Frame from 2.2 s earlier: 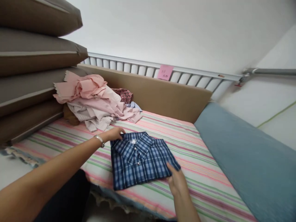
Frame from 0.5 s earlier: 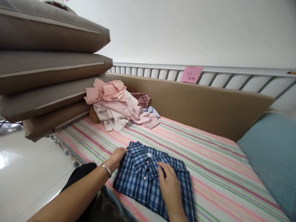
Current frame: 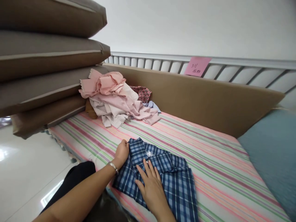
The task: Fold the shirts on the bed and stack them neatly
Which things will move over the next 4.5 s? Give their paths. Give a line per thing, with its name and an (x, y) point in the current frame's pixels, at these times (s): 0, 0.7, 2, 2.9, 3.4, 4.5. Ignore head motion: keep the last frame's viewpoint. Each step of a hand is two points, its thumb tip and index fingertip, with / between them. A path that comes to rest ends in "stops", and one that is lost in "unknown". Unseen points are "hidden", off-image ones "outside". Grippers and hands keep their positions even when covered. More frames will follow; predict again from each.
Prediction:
blue plaid shirt: (156, 179) (151, 180) (150, 174) (253, 204) (231, 199) (259, 213)
left hand: (129, 143)/(129, 144) (127, 157)/(123, 164) (135, 149)/(135, 146) (260, 159)/(264, 159) (227, 157)/(218, 157) outside
right hand: (136, 180)/(136, 165) (178, 180)/(180, 170) (184, 169)/(180, 165) outside unknown

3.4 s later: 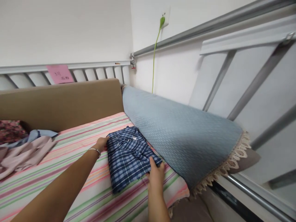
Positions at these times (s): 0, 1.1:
left hand: (112, 135)/(110, 139) (134, 175)/(136, 160)

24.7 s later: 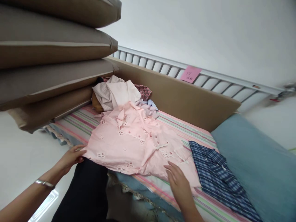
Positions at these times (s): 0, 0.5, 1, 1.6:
pink eyelet blouse: (138, 142) (135, 139) (141, 133) (146, 139)
left hand: (89, 149)/(86, 147) (87, 146)/(90, 145) (109, 123)/(108, 119) (102, 136)/(102, 131)
right hand: (169, 171)/(165, 167) (154, 154)/(150, 155) (159, 136)/(158, 132) (144, 158)/(146, 150)

